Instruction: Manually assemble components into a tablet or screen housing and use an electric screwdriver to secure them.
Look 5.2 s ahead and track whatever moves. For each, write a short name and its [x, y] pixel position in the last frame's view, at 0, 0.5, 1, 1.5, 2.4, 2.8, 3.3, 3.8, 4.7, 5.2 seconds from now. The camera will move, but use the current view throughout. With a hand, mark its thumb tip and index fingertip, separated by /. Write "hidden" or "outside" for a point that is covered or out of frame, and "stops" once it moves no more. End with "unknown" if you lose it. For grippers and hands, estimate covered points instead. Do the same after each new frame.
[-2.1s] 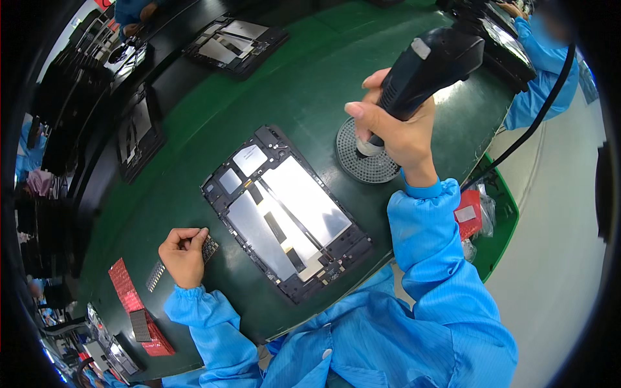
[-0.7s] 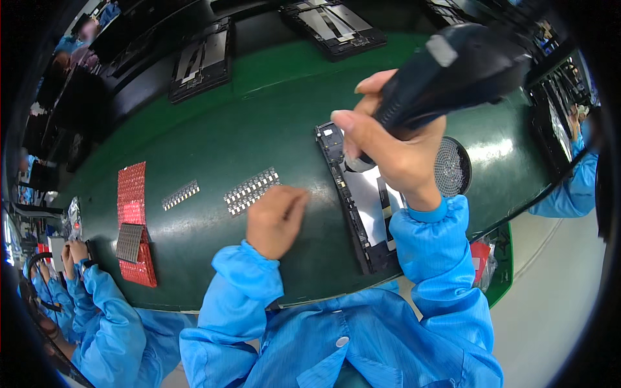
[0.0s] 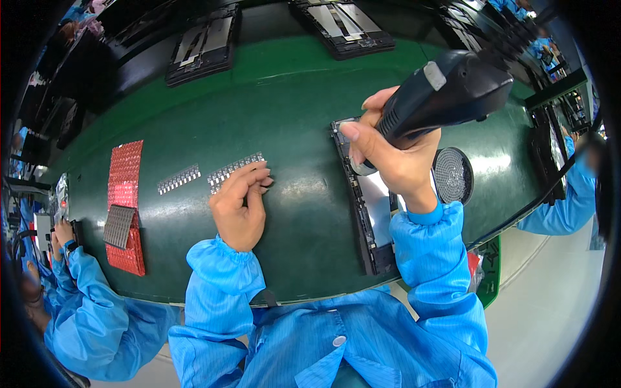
black electric screwdriver: [432, 102] [447, 104] [494, 218] [488, 204] [462, 156] [483, 166] [547, 153] [537, 156] [540, 166] [533, 148]
black tablet housing with silver panels: [374, 194] [374, 194] [371, 176] [300, 150] [99, 103] stops
black tablet housing with silver panels: [204, 44] [204, 44] [204, 44] [204, 44] [196, 59] [164, 65] [335, 167] [382, 181] [402, 187] [402, 187]
left hand: [255, 179]/[264, 170] [386, 285]/[396, 265] [358, 265]/[368, 232] [234, 205]/[223, 174] [158, 95]/[166, 73] [132, 75]/[133, 55] [331, 241]/[364, 202] [399, 256]/[416, 249] [347, 197]/[347, 191] [366, 164]/[361, 162]
right hand: [345, 130]/[364, 100] [355, 132]/[374, 99] [469, 270]/[448, 257] [451, 259]/[449, 197] [418, 195]/[425, 155] [431, 188]/[447, 135] [512, 141]/[522, 131] [508, 141]/[515, 136] [515, 150]/[524, 143] [460, 148]/[491, 114]

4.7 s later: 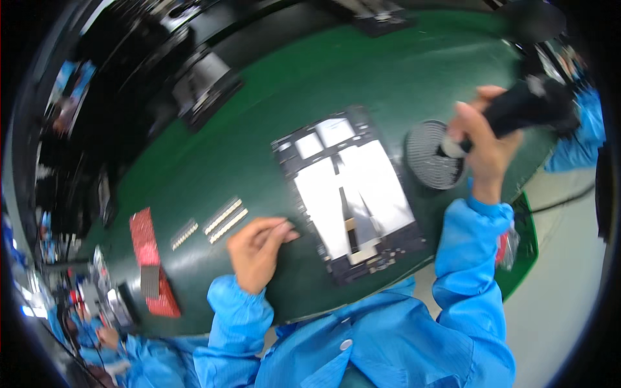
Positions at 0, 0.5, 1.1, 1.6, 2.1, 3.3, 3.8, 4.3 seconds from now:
black electric screwdriver: [509, 112] [399, 133] [306, 107] [308, 148] [507, 103] [482, 104] [470, 112] [260, 97]
left hand: [283, 228]/[283, 222] [293, 191]/[291, 189] [299, 188]/[291, 186] [264, 214]/[259, 201] [215, 238]/[202, 232] [236, 240]/[233, 238] [294, 242]/[290, 238] [240, 245]/[243, 237]
right hand: [460, 106]/[475, 88] [287, 185]/[303, 122] [245, 174]/[246, 139] [253, 191]/[253, 162] [439, 107]/[459, 76] [416, 114]/[433, 95] [376, 125]/[402, 78] [217, 168]/[221, 141]

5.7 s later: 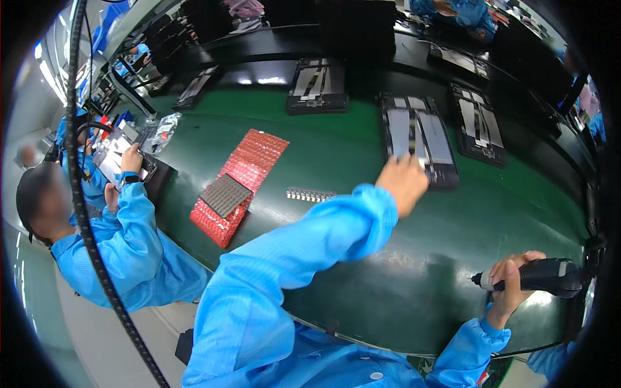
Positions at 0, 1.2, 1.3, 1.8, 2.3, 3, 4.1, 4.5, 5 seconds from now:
black electric screwdriver: [532, 276] [522, 260] [536, 261] [569, 284] [569, 279] [564, 276] [545, 243] [528, 223] [522, 243]
black tablet housing with silver panels: [417, 141] [332, 86] stops
black tablet housing with silver panels: [318, 85] [387, 121] [431, 190] [447, 271] [450, 271] [453, 279] stops
left hand: [410, 189]/[412, 181] [333, 132]/[333, 111] [393, 206]/[399, 177] [410, 345]/[437, 311] [432, 293]/[445, 283] [434, 305]/[440, 301] [442, 249]/[435, 245] [439, 249]/[436, 248] [410, 243]/[409, 238]
right hand: [509, 262]/[529, 252] [497, 252]/[513, 240] [512, 251]/[529, 240] [548, 267]/[564, 253] [550, 261]/[557, 258] [541, 262]/[552, 258] [483, 238]/[511, 220] [465, 222]/[484, 206] [453, 233]/[476, 221]

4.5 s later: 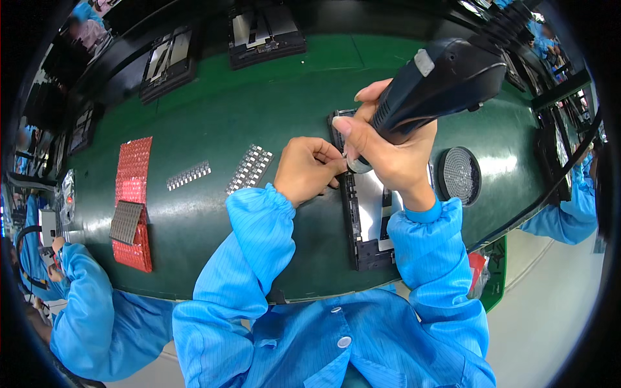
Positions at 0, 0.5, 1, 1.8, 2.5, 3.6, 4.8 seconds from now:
black electric screwdriver: [432, 92] [434, 119] [540, 156] [513, 143] [504, 125] [418, 76] [377, 70]
wide strip of small metal clips: [249, 170] [249, 170] [257, 182] [247, 181] [273, 180] stops
left hand: [343, 164]/[340, 164] [305, 173]/[303, 167] [241, 211]/[227, 187] [229, 191]/[225, 182] [296, 193]/[294, 186] [302, 198]/[302, 190] [360, 266]/[362, 246]
right hand: [338, 124]/[356, 94] [329, 144]/[351, 117] [504, 138]/[521, 115] [473, 133]/[485, 125] [434, 127]/[461, 90] [337, 102]/[354, 80] [315, 110]/[338, 92]

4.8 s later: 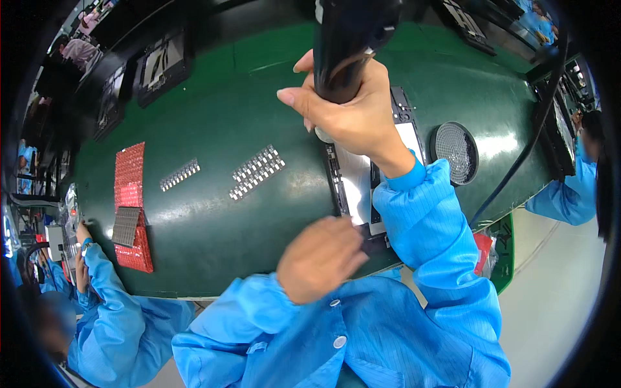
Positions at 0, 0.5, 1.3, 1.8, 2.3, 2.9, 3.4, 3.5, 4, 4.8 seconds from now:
black electric screwdriver: [347, 48] [450, 113] [438, 109] [408, 93] [523, 105] [525, 130] [516, 123] [516, 123] [522, 129] [449, 60]
black tablet housing with silver panels: [374, 175] [305, 43] [260, 23] stops
black tablet housing with silver panels: [163, 66] [163, 66] [139, 74] [135, 64] [381, 151] [373, 162] stops
left hand: [356, 255]/[356, 234] [313, 95]/[307, 74] [139, 113]/[139, 99] [96, 103]/[93, 89] [290, 220]/[307, 183] [369, 255]/[374, 227] [344, 209]/[354, 203] [336, 201]/[341, 194] [290, 199]/[286, 192] [331, 143]/[326, 143]
right hand: [288, 97]/[311, 76] [478, 124]/[406, 88] [391, 126]/[409, 97] [371, 125]/[383, 93] [474, 108]/[483, 92] [483, 120]/[497, 111] [474, 118]/[487, 109] [474, 118]/[487, 109] [480, 118]/[494, 106] [343, 97]/[362, 57]

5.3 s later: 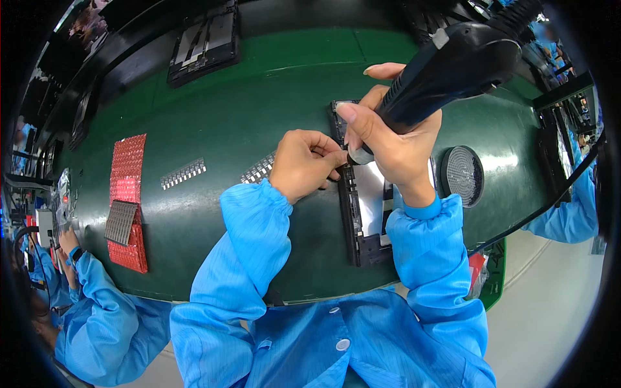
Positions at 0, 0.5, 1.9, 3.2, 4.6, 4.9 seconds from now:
black electric screwdriver: [441, 82] [440, 96] [538, 166] [527, 147] [433, 91] [431, 94]
wide strip of small metal clips: [259, 170] [259, 170] [256, 190] [237, 175] stops
left hand: [343, 156]/[340, 158] [344, 157]/[343, 158] [238, 192]/[231, 188] [343, 218]/[343, 213] [261, 159]/[266, 144] [257, 163]/[266, 154]
right hand: [344, 109]/[368, 71] [337, 126]/[363, 92] [500, 152]/[514, 141] [457, 139]/[484, 99] [340, 117]/[362, 77] [342, 118]/[366, 70]

